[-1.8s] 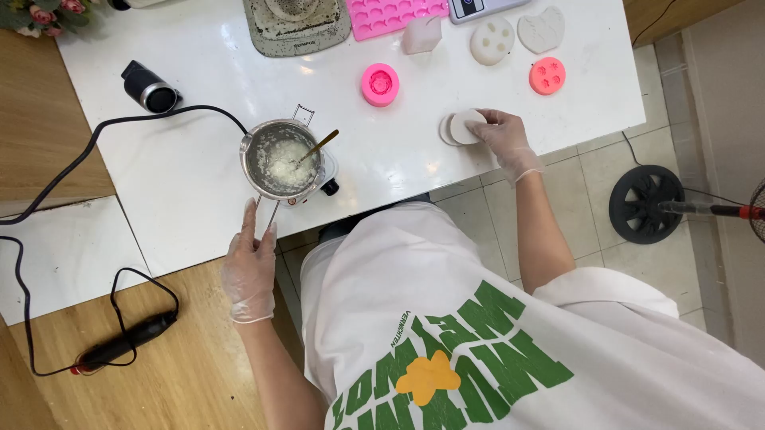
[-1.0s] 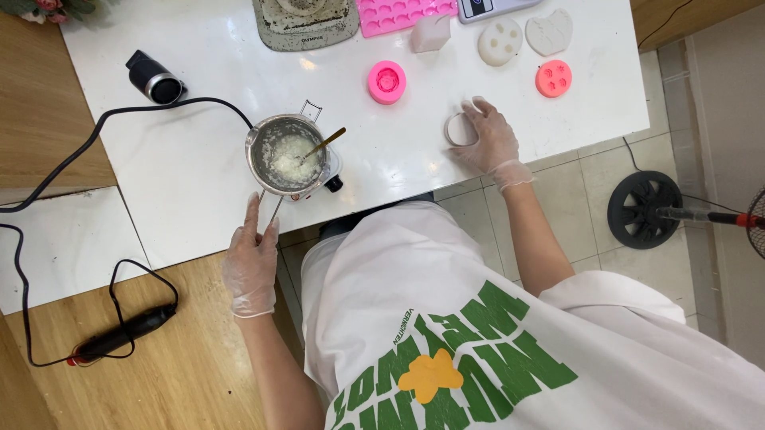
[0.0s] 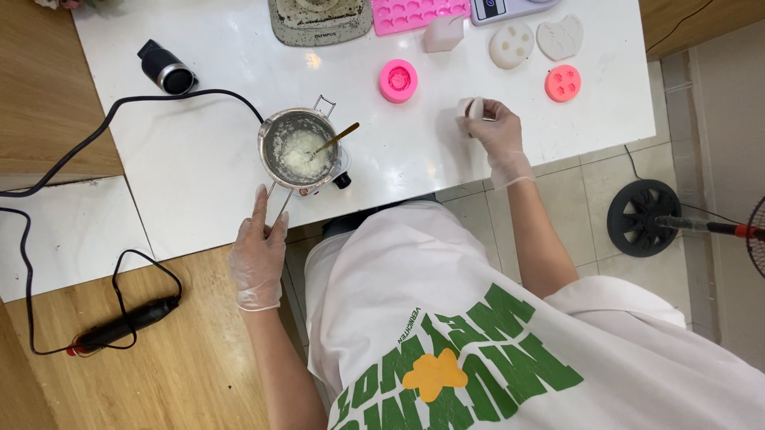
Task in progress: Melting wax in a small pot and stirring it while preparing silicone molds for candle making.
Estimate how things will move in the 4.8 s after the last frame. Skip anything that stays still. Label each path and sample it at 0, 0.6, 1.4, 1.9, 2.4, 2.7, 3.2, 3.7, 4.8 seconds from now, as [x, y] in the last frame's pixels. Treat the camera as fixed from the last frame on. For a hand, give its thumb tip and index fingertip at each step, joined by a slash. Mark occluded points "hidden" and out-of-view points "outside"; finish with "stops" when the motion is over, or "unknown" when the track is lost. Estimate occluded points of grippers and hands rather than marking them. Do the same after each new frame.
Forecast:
white round two-part silicone mold: [471, 111] [381, 159] [372, 192] [369, 187] [324, 200] [304, 188] [322, 190] [334, 196] [350, 190]
left hand: [285, 217]/[264, 189] [428, 206]/[335, 111] [425, 221]/[358, 135] [416, 225]/[341, 121] [319, 211]/[324, 110] [291, 187]/[334, 120] [281, 168]/[346, 128] [329, 181]/[330, 120] [308, 171]/[329, 124]
right hand: [461, 126]/[475, 107] [405, 175]/[383, 115] [379, 116]/[371, 124] [390, 133]/[393, 102] [380, 186]/[367, 110] [352, 215]/[343, 106] [335, 215]/[325, 133] [360, 216]/[339, 119] [382, 221]/[373, 125]

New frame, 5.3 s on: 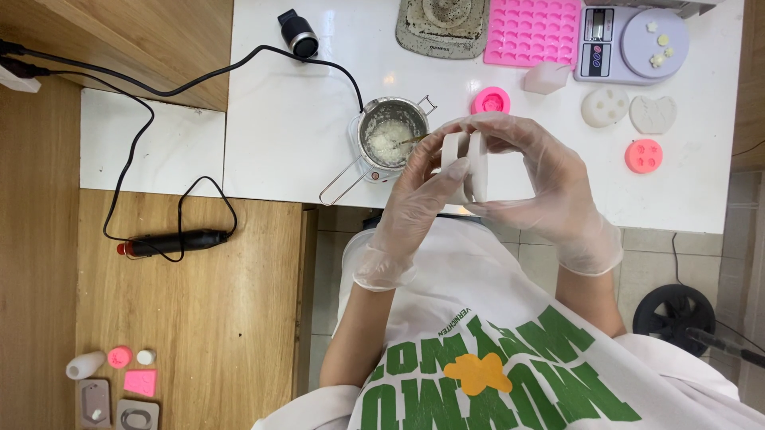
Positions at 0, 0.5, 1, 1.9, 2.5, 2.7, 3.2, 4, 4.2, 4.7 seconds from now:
white round two-part silicone mold: [464, 167] [461, 169] [468, 171] [542, 161] [524, 172] stops
gold metal spoon: [410, 141] [410, 141] [410, 141] [410, 141] [379, 148] [360, 152] [344, 144] [354, 142] [360, 150] [375, 139]
left hand: [465, 157]/[456, 117] [465, 159]/[454, 122] [472, 167]/[459, 131] [430, 183]/[434, 163] [331, 184]/[312, 171] [348, 196]/[333, 174] stops
right hand: [459, 212]/[480, 123] [451, 213]/[471, 126] [454, 212]/[470, 129] [520, 174]/[554, 150] [425, 135]/[429, 127] [406, 124]/[400, 131] [407, 120]/[404, 131] [398, 125]/[402, 133] [408, 124]/[409, 138] [408, 117]/[413, 124]

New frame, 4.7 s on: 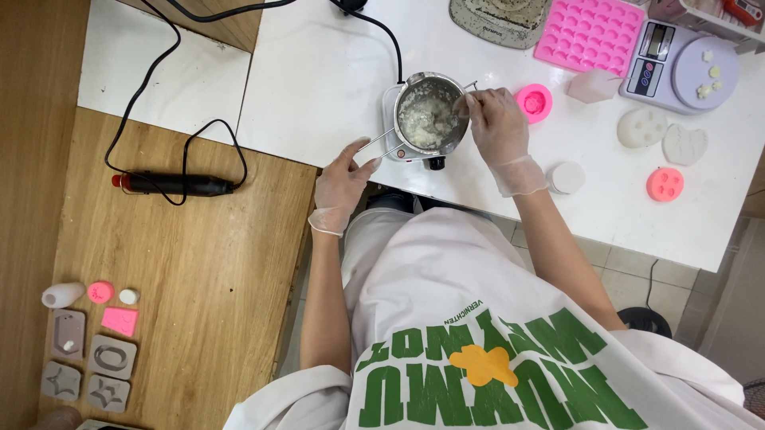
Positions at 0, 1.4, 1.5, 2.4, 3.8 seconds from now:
gold metal spoon: [454, 109] [455, 113] [461, 115] [449, 94] [463, 117]
black heat gun with red nozzle: [174, 184] [174, 184] [174, 184] [174, 184] [213, 217]
left hand: [379, 162]/[368, 146] [378, 161]/[368, 145] [377, 160]/[367, 145] [366, 149]/[345, 131] [226, 209]/[232, 202]
right hand: [463, 97]/[465, 107] [471, 109]/[474, 118] [477, 109]/[480, 119] [478, 80]/[467, 87] [504, 72]/[532, 45]

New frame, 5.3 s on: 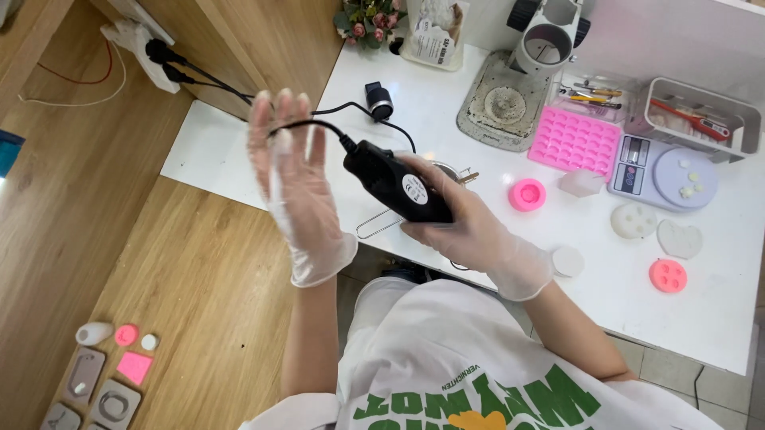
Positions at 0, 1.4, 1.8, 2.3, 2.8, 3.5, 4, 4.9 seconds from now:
gold metal spoon: [466, 178] [466, 178] [466, 178] [466, 178] [466, 178] [453, 192] stops
black heat gun with red nozzle: [400, 189] [468, 130] [446, 130] [451, 139] [473, 136] [457, 156] [455, 160] [436, 159]
left hand: [289, 137]/[261, 101] [347, 171]/[291, 138] [477, 161]/[443, 88] [446, 164]/[420, 102] [471, 168]/[456, 117] [476, 164]/[461, 119] [471, 169]/[457, 123] [454, 156]/[432, 128]
right hand: [415, 235]/[398, 160] [438, 152]/[479, 87] [443, 141]/[456, 96] [437, 156]/[461, 109] [458, 142]/[488, 112] [468, 184]/[469, 178] [469, 182]/[467, 178] [465, 193]/[458, 190]

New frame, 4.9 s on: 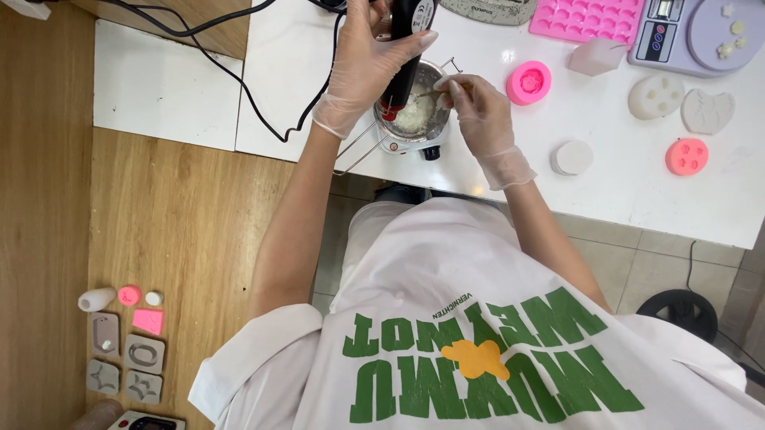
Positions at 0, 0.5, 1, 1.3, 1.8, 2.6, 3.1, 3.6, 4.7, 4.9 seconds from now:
gold metal spoon: [432, 93] [434, 106] [432, 106] [433, 121] [439, 110] [444, 107] [445, 107] [448, 112] [475, 94] [476, 94]
black heat gun with red nozzle: [405, 48] [398, 48] [395, 46] [392, 43] [394, 43] [396, 41] [394, 39] [397, 41] [440, 30] [441, 29]
left hand: [429, 40]/outside [422, 39]/outside [421, 38]/outside [419, 36]/outside [420, 34]/outside [421, 36]/outside [419, 33]/outside [421, 34]/outside [452, 55]/[423, 8] [452, 52]/outside
right hand: [449, 89]/[440, 86] [456, 93]/[445, 97] [454, 99]/[445, 97] [447, 121]/[442, 113] [461, 130]/[456, 120] [466, 131]/[461, 119] [468, 127]/[464, 116] [481, 106]/[471, 103] [484, 113]/[476, 104] [482, 115]/[476, 107]

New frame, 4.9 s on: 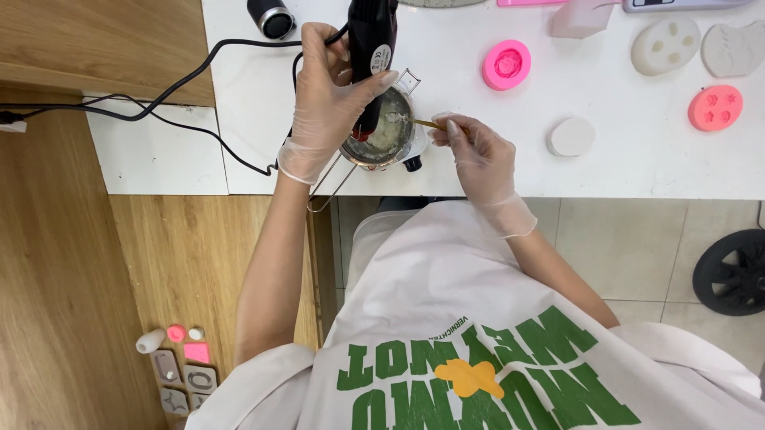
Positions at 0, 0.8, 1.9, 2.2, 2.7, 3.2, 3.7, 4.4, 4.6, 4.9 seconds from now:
black heat gun with red nozzle: [372, 62] [374, 63] [374, 69] [373, 68] [371, 72] [350, 77] [345, 80] [330, 90] [325, 92] [321, 97]
left hand: [392, 80]/[344, 40] [392, 78]/[346, 43] [393, 84]/[346, 47] [393, 84]/[347, 46] [392, 85]/[343, 48] [371, 83]/[320, 59] [369, 83]/[316, 61] [351, 89]/[298, 79] [345, 89]/[293, 84] [340, 96]/[290, 91]

